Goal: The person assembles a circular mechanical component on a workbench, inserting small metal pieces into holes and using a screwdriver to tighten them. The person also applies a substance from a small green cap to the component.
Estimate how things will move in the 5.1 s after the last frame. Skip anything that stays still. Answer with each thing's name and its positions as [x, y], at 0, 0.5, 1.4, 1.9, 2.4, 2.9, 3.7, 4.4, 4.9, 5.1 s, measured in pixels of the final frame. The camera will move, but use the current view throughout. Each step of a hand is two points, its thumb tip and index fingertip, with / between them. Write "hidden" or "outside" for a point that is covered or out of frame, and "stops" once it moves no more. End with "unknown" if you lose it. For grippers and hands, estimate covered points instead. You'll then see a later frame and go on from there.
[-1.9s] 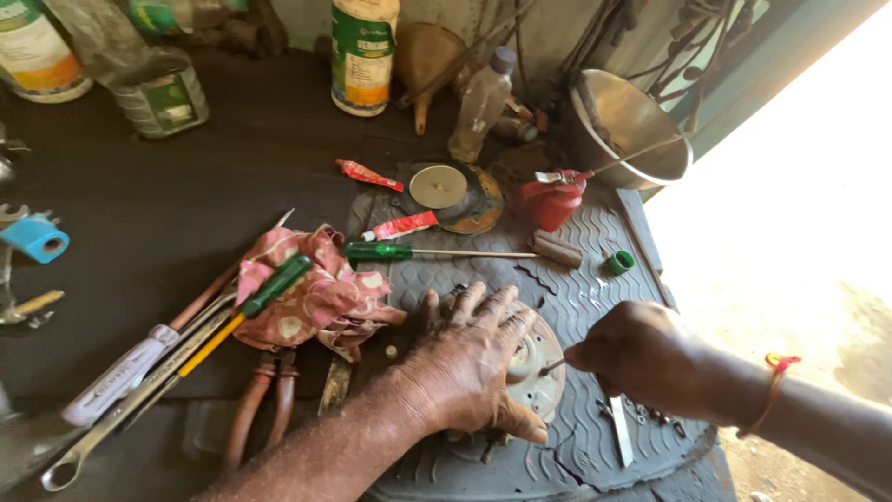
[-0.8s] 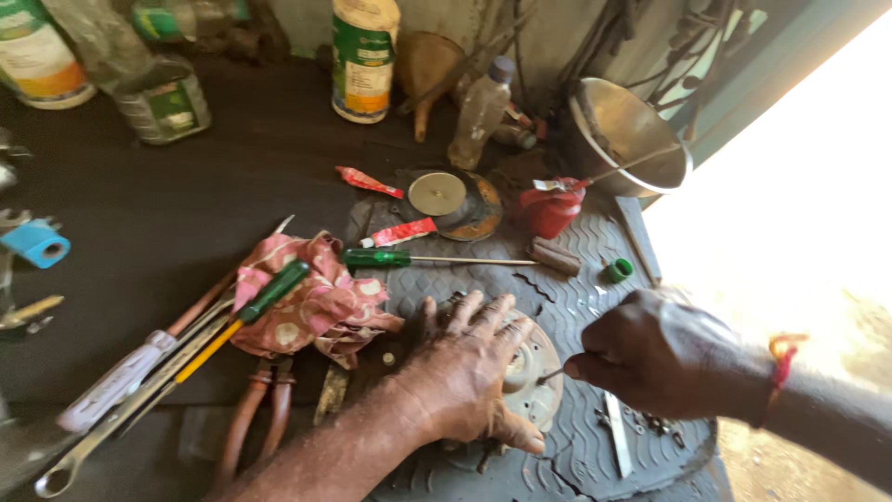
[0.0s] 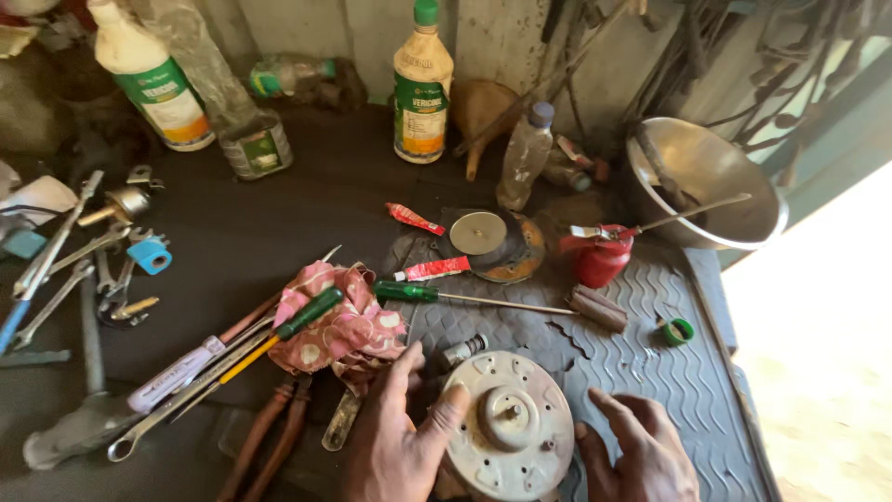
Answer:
round metal housing with holed cover: [507, 423] [496, 419] [485, 418] [502, 413] stops
small dark screw: hidden hidden hidden hidden [767, 491] [763, 488] [724, 445] [695, 409] hidden hidden
left hand: [467, 391]/[421, 341] [463, 375]/[430, 346] [446, 374]/[427, 344] [429, 416]/[409, 355] [706, 441]/[697, 440] [670, 437]/[685, 451] [718, 429]/[713, 424] [698, 405]/[694, 400] [689, 403]/[682, 388] [684, 394]/[669, 357]
right hand: [578, 420]/[592, 390] [521, 403]/[533, 360] [678, 415]/[677, 404] [662, 476]/[645, 454] [784, 501]/[779, 483] [778, 500]/[773, 483] [750, 464]/[741, 444] [690, 422]/[694, 403] [708, 389]/[705, 379] [697, 332]/[698, 326]

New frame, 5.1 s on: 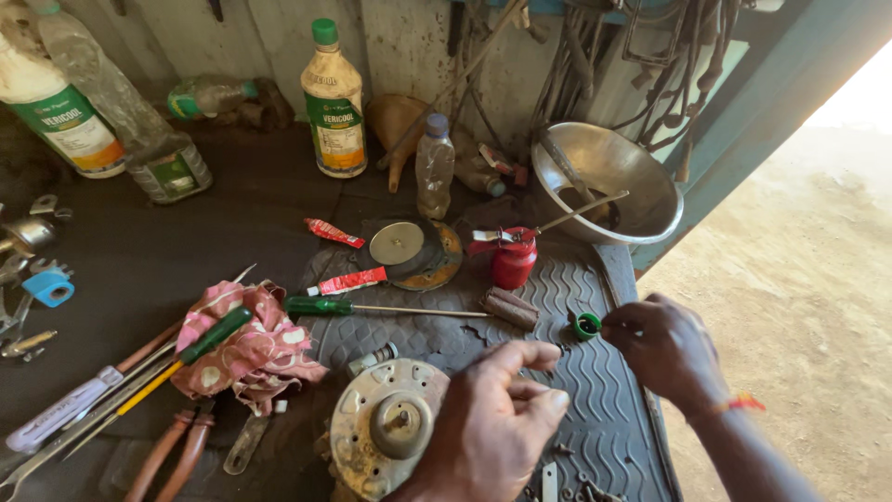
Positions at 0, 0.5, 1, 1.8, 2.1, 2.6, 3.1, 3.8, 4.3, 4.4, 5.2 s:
round metal housing with holed cover: [396, 425] [396, 425] [396, 425] [396, 425] [396, 434] [418, 426] [417, 427] [421, 437] [417, 441] [421, 438] [425, 438]
small dark screw: hidden hidden [615, 307] [512, 385] [503, 395] [445, 385] [387, 375] hidden hidden hidden hidden
left hand: [557, 396]/[552, 359] [413, 372]/[403, 328] [298, 393]/[297, 356] [302, 440]/[294, 401] [329, 420]/[315, 377] [356, 379]/[353, 376] [360, 380]/[357, 377] [353, 387]/[357, 369] [353, 395]/[354, 372] [355, 395]/[356, 371] [368, 383]/[371, 364]
right hand: [605, 331]/[608, 324] [595, 317]/[592, 317] [630, 310]/[614, 308] [533, 391]/[510, 389] [516, 394]/[499, 389] [413, 366]/[420, 370] [391, 374]/[396, 363] [382, 382]/[393, 373] [384, 383]/[397, 371] [384, 382]/[382, 372] [399, 390]/[404, 367]

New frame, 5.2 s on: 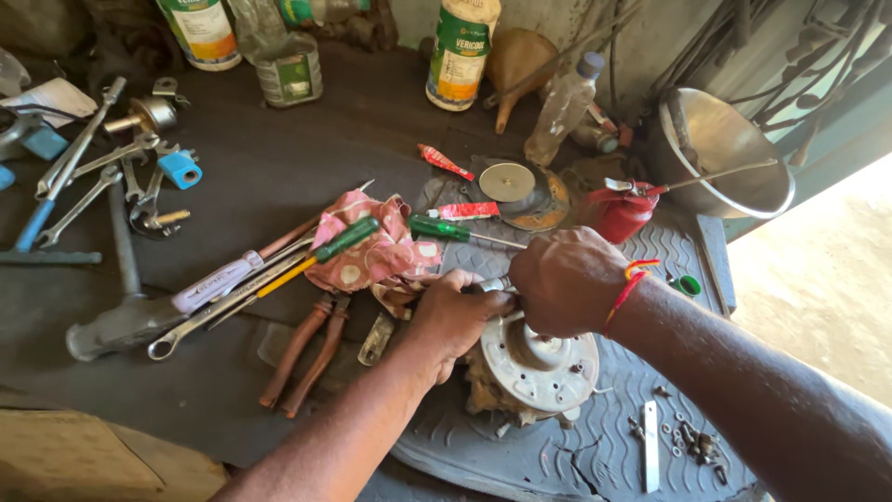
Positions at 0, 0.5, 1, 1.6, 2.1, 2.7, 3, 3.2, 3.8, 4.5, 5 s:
round metal housing with holed cover: [538, 357] [565, 374] [558, 352] [590, 361] [600, 367] [603, 365] [610, 370] stops
L-shaped hex key: hidden hidden hidden [645, 359] [671, 346] [679, 349] [679, 350] [664, 350] [716, 371] [720, 377] [686, 375]
small dark screw: hidden [568, 327] [577, 312] [634, 325] [652, 332] [658, 334] [663, 339] [647, 339] [679, 346] [681, 347] [650, 344]
left hand: [509, 296]/[495, 285] [554, 329]/[520, 287] [570, 314]/[515, 246] [623, 325]/[582, 254] [640, 328]/[608, 258] [647, 327]/[614, 254] [659, 330]/[628, 259] [659, 329]/[631, 260] [662, 334]/[635, 262] stops
right hand: [538, 306]/[542, 287] [618, 342]/[615, 336] [595, 383]/[599, 374] [657, 380]/[653, 373] [679, 370]/[683, 361] [686, 378]/[691, 365] [694, 390]/[696, 370] [675, 367]/[674, 371] [733, 407]/[744, 375] [724, 432]/[758, 394] [726, 392]/[709, 407]

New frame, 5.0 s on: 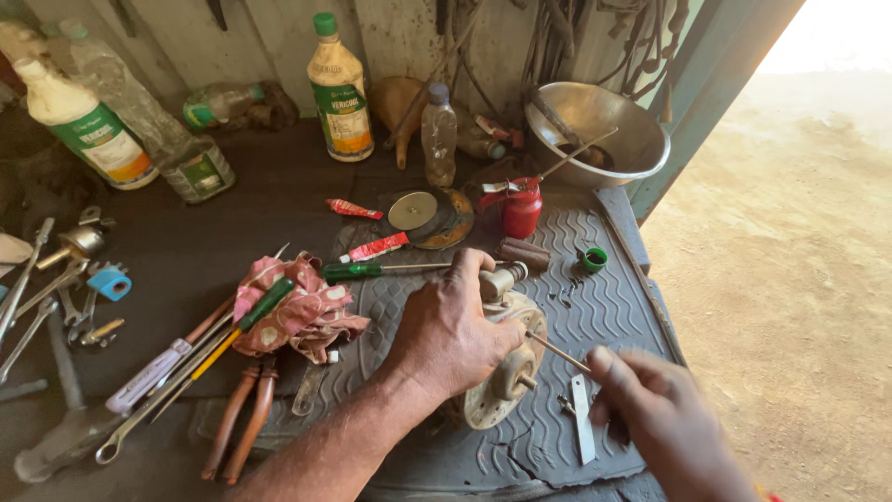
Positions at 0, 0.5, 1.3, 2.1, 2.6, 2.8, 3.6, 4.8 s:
round metal housing with holed cover: [500, 367] [495, 368] [498, 367] [501, 373] [502, 367] [500, 367] [494, 365] [480, 364]
L-shaped hex key: [562, 354] [559, 352] [560, 356] [557, 360] [555, 348] [562, 353] [556, 350] [547, 340]
left hand: [513, 320]/[485, 264] [511, 320]/[482, 266] [513, 315]/[485, 261] [514, 320]/[488, 268] [515, 321]/[487, 265] [513, 319]/[485, 263] [508, 319]/[479, 263] [489, 313]/[456, 258]
right hand: [595, 361]/[595, 378] [578, 373]/[591, 390] [589, 351]/[600, 362] [582, 366]/[604, 375] [578, 355]/[584, 383] [578, 389]/[596, 372] [558, 384]/[585, 367] [545, 339]/[570, 333]

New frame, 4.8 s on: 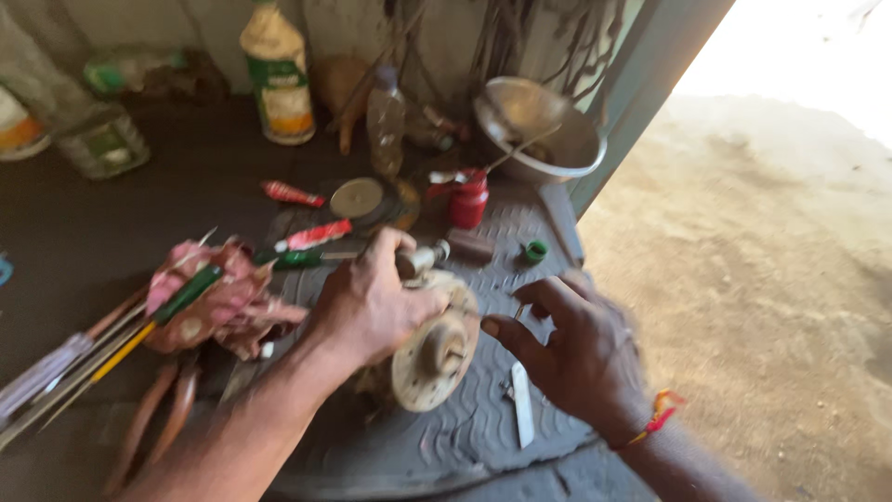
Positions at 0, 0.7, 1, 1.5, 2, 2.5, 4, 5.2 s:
round metal housing with holed cover: [433, 347] [445, 346] [444, 344] [442, 341] [438, 342] [431, 336] [351, 337] [351, 337]
L-shaped hex key: [499, 319] [488, 316] [482, 314] [473, 310] [471, 314] [442, 294] [442, 346] [442, 346]
small dark screw: hidden [460, 305] [455, 302] [447, 300] [441, 301] [422, 293] hidden hidden
left hand: [442, 295]/[408, 242] [451, 295]/[414, 245] [446, 293]/[410, 242] [444, 291]/[406, 242] [439, 291]/[400, 243] [412, 283]/[382, 248] [417, 355]/[414, 327] [534, 352]/[530, 362]
right hand: [497, 319]/[520, 312] [509, 304]/[525, 319] [508, 335]/[536, 315] [499, 354]/[508, 318] [491, 318]/[513, 297] [468, 295]/[504, 302] [570, 407]/[577, 398] [573, 378]/[561, 364]

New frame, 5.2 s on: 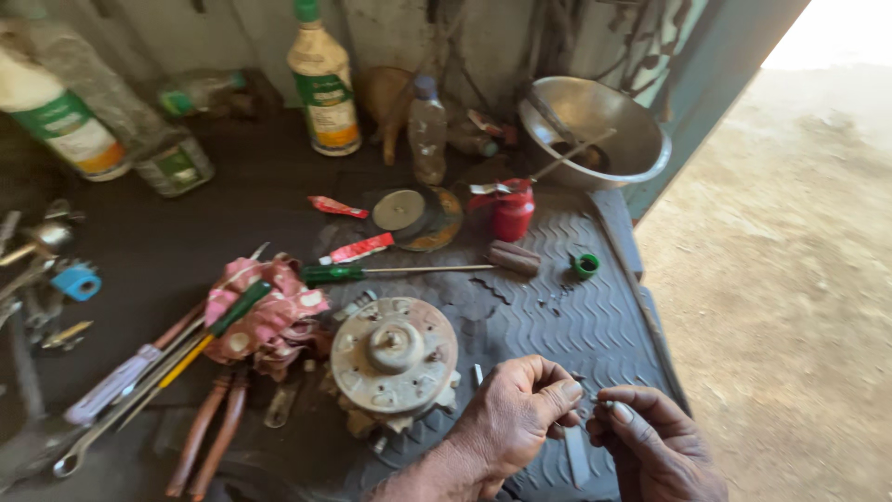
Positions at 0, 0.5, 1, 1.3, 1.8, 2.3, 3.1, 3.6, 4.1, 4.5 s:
small dark screw: [602, 403] [568, 385] [596, 331] [611, 303] [632, 263] [621, 264] [628, 263] [633, 263] [462, 301] [432, 315]
left hand: [580, 384]/[576, 393] [558, 363]/[556, 370] [565, 364]/[555, 345] [572, 343]/[561, 326] [613, 270]/[602, 244] [600, 265]/[609, 244] [600, 272]/[621, 214] [579, 272]/[593, 196] [277, 356]/[248, 306] [285, 410]/[253, 363]
right hand: [624, 413]/[612, 395] [586, 389]/[579, 375] [593, 391]/[588, 368] [600, 390]/[584, 365] [642, 267]/[638, 266] [628, 265]/[627, 265] [611, 271]/[603, 266] [652, 264]/[638, 257] [477, 301]/[469, 299] [436, 312]/[438, 304]

